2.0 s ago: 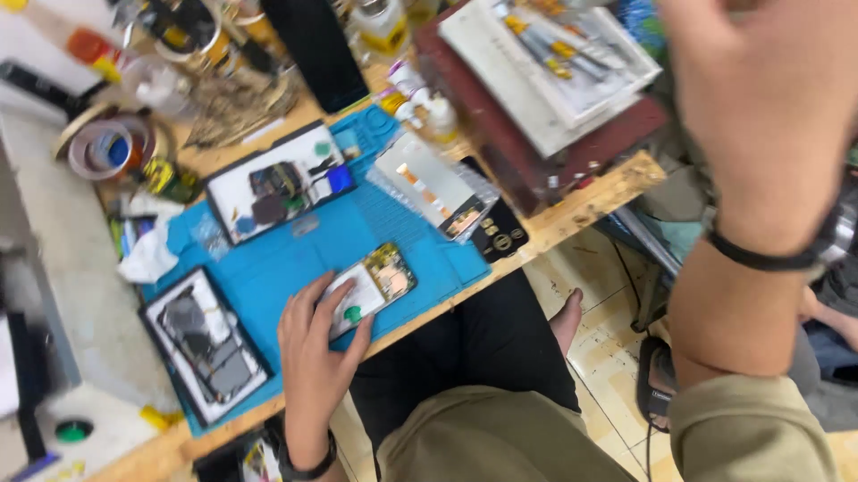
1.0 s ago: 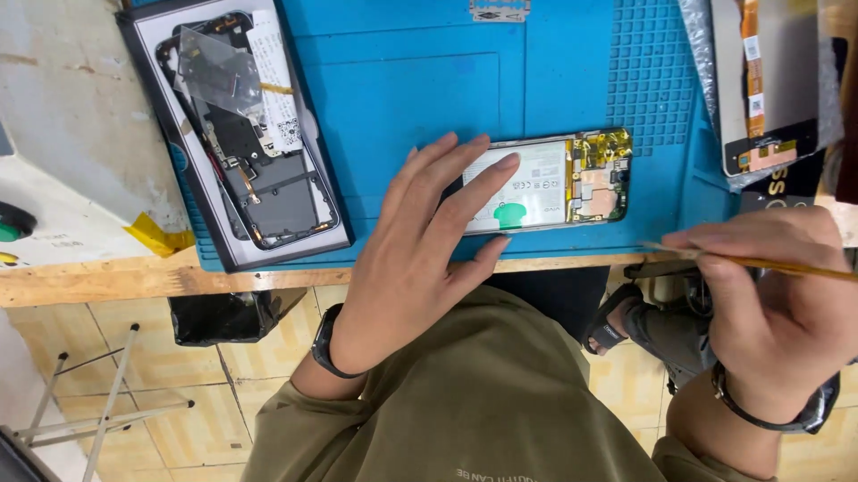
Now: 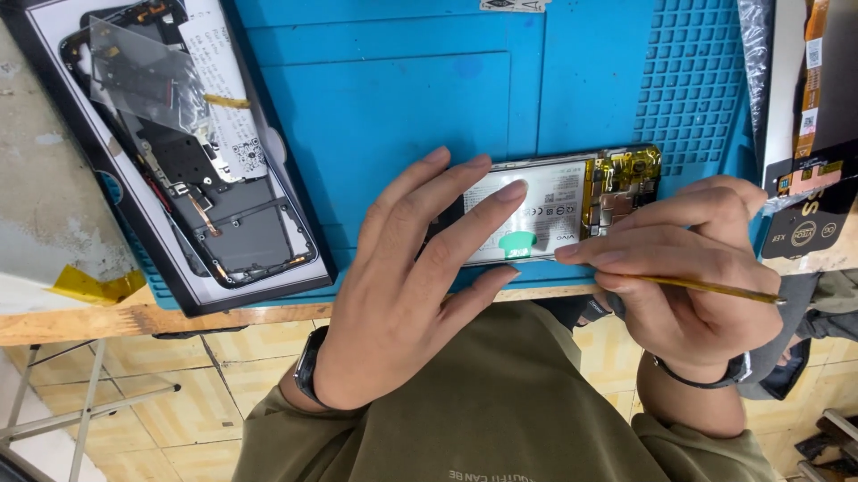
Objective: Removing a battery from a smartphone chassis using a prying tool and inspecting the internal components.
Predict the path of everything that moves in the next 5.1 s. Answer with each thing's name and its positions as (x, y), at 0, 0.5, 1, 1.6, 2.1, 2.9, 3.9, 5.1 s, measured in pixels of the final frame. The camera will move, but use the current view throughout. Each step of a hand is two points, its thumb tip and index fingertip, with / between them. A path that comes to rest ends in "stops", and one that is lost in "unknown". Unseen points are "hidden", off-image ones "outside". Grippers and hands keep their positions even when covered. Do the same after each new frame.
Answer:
open smartphone chassis with battery: (543, 209) (542, 207) (540, 209) (541, 207) (534, 221) (534, 231) (528, 227) (533, 285)
yellow-handled metal prying tool: (664, 280) (651, 282) (641, 287) (580, 326) (571, 355) (581, 381) (630, 278) (576, 321)
left hand: (516, 266)/(511, 198) (516, 262)/(513, 197) (516, 264)/(515, 198) (518, 263)/(519, 193) (518, 266)/(512, 194) (518, 270)/(508, 198) (516, 267)/(508, 196) (495, 263)/(509, 199)
right hand: (617, 276)/(608, 260) (602, 276)/(593, 262) (592, 288)/(581, 265) (538, 293)/(536, 276) (545, 290)/(543, 291) (557, 315)/(553, 315) (583, 280)/(557, 253) (539, 322)/(526, 306)

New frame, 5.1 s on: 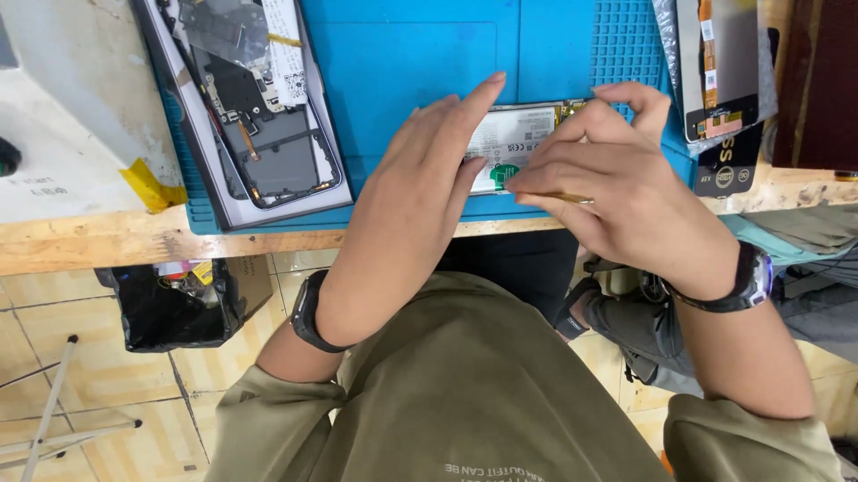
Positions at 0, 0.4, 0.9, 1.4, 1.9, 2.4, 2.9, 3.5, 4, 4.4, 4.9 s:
open smartphone chassis with battery: (516, 147) (522, 156) (526, 154) (526, 153) (531, 158) (565, 160) (565, 160) (550, 128) (555, 130) (545, 136) (547, 135)
yellow-handled metal prying tool: (550, 194) (531, 245) (531, 260) (530, 265) (744, 170) outside (735, 125) (655, 272) (623, 256) (596, 243) (562, 226)
small plastic squeeze bottle with yellow tape: hidden hidden hidden hidden hidden hidden hidden (660, 234) outside hidden hidden
left hand: (485, 163)/(497, 83) (478, 189)/(510, 117) (472, 184)/(489, 139) (464, 171)/(489, 128) (480, 195)/(501, 129) (561, 476)/(562, 454) (477, 392)/(456, 419) (519, 168)/(524, 154) (519, 167)/(527, 153) (522, 177)/(513, 162) (517, 159)/(507, 167)
right hand: (521, 195)/(511, 192) (502, 203)/(511, 213) (516, 208)/(510, 216) (513, 208)/(511, 219) (707, 168)/(640, 166) outside unknown

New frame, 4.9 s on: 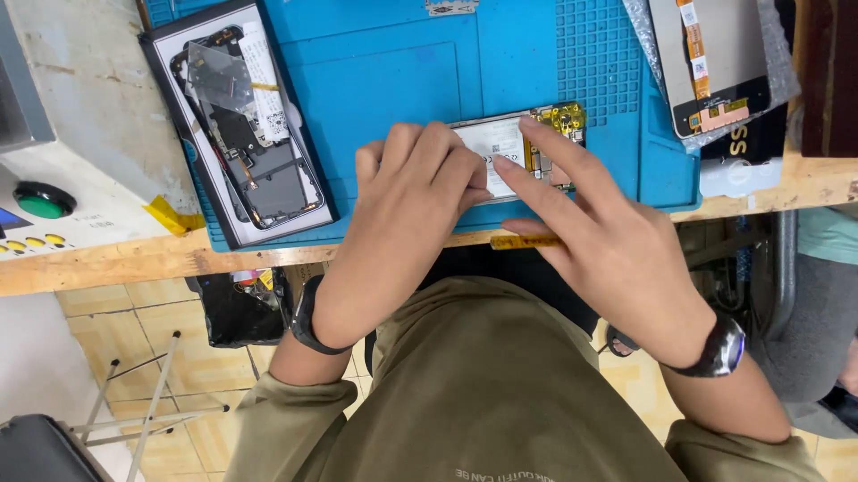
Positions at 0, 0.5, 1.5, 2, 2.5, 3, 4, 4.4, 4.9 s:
open smartphone chassis with battery: (493, 155) (486, 165) (485, 163) (491, 163) (492, 166) (493, 169) (492, 193) (487, 169) (484, 145)
yellow-handled metal prying tool: (526, 242) (523, 206) (514, 199) (507, 251) (497, 261) (491, 261) (530, 74) (606, 224) (642, 214)
left hand: (480, 178)/(466, 187) (475, 206)/(477, 181) (463, 214)/(477, 216) (472, 224)/(477, 214) (471, 210)/(475, 212) (471, 203)/(477, 201) (478, 229)/(462, 206) (472, 218)/(471, 211) (463, 200)/(474, 199)
right hand: (514, 217)/(503, 161) (527, 203)/(500, 148) (517, 208)/(496, 140) (533, 221)/(499, 199) (529, 233)/(499, 207) (521, 241)/(499, 213) (555, 85)/(535, 59) (590, 231)/(601, 216) (609, 233)/(664, 180)

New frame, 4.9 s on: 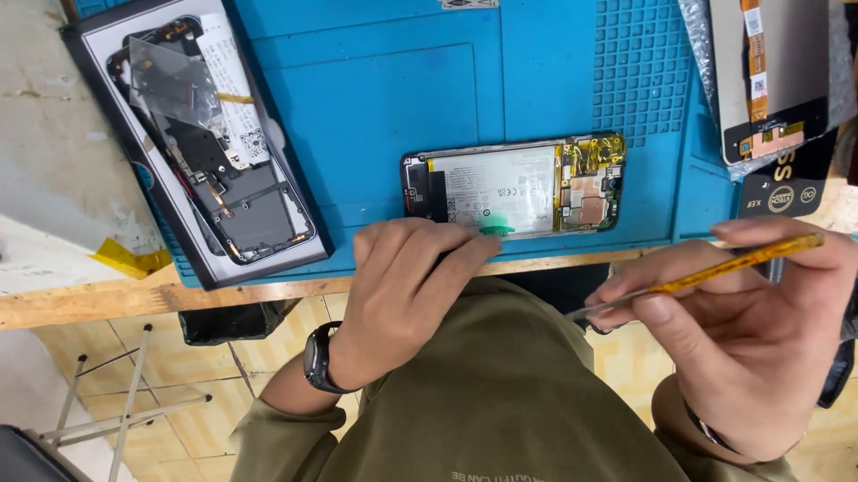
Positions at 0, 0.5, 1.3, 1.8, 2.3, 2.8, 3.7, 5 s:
open smartphone chassis with battery: (512, 189) (514, 183) (511, 183) (514, 181) (507, 173) (506, 177) (525, 202) (525, 182)
yellow-handled metal prying tool: (697, 277) (619, 242) (609, 241) (583, 284) (574, 296) (545, 306) (556, 328) (677, 312)
left hand: (480, 243)/(493, 242) (484, 237)/(500, 237) (489, 233)/(500, 236) (489, 232)/(503, 230) (484, 228)/(496, 226) (482, 236)/(488, 236) (463, 192)/(462, 205) (491, 241)/(482, 223)
right hand: (653, 293)/(728, 242) (579, 247)/(620, 226) (571, 245)/(599, 235) (548, 276)/(556, 253) (549, 283)/(544, 260) (532, 279)/(529, 276) (522, 288)/(535, 283) (651, 304)/(620, 262)

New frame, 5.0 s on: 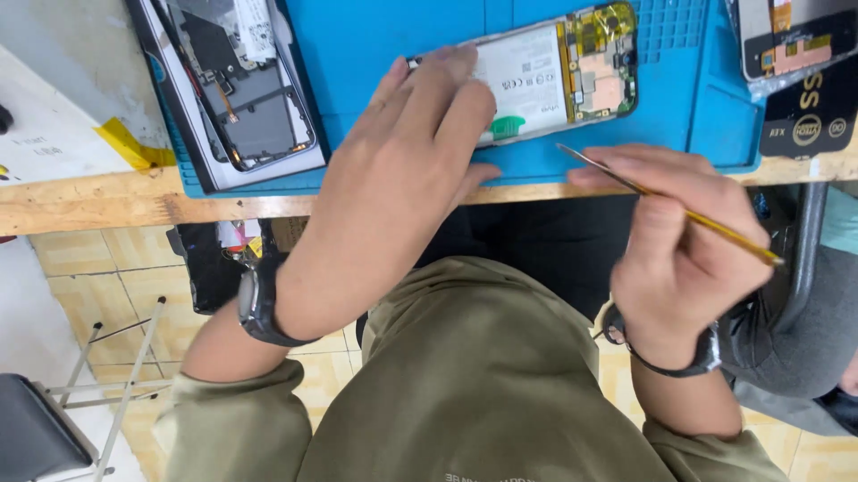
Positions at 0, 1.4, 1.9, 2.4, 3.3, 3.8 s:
open smartphone chassis with battery: (520, 83) (496, 46) (498, 47) (494, 36) (466, 55) (495, 90)
yellow-handled metal prying tool: (673, 206) (596, 137) (583, 115) (560, 145) (530, 149) (511, 213)
left hand: (486, 160)/(473, 117) (448, 122)/(466, 115) (451, 119)/(464, 118) (440, 113)/(457, 108) (406, 75)/(418, 95) (427, 67)/(430, 119)
right hand: (643, 193)/(616, 164) (539, 165)/(507, 115) (528, 141)/(506, 114) (508, 156)/(484, 99) (481, 151)/(495, 130) (460, 164)/(469, 148)

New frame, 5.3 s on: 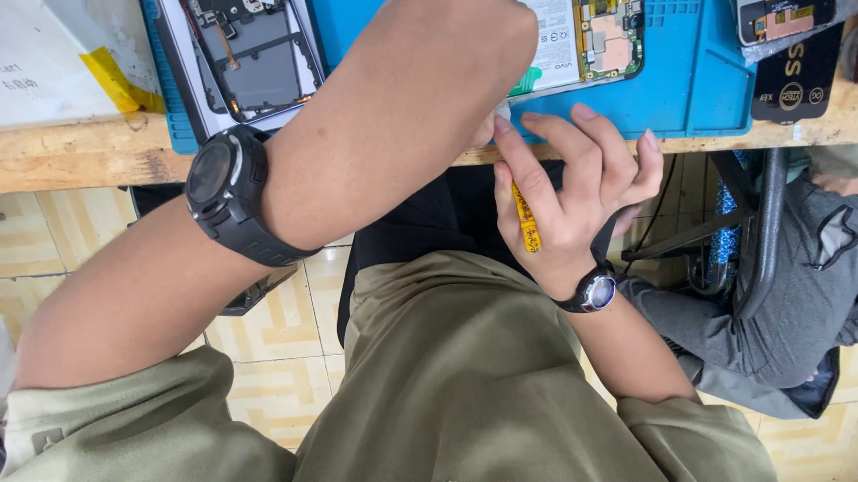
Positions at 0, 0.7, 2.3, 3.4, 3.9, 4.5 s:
open smartphone chassis with battery: (543, 47) (553, 48) (571, 52) hidden (595, 44) (589, 42)
yellow-handled metal prying tool: (520, 204) (519, 195) (619, 148) (563, 185) (558, 191) (553, 191)
left hand: (461, 52)/(460, 102) (495, 84)/(497, 65) (433, 54)/(519, 36) unknown
right hand: (508, 160)/(497, 122) (512, 138)/(507, 138) (591, 117)/(548, 118) (547, 135)/(539, 98) (542, 136)/(536, 99) (534, 132)/(532, 100)

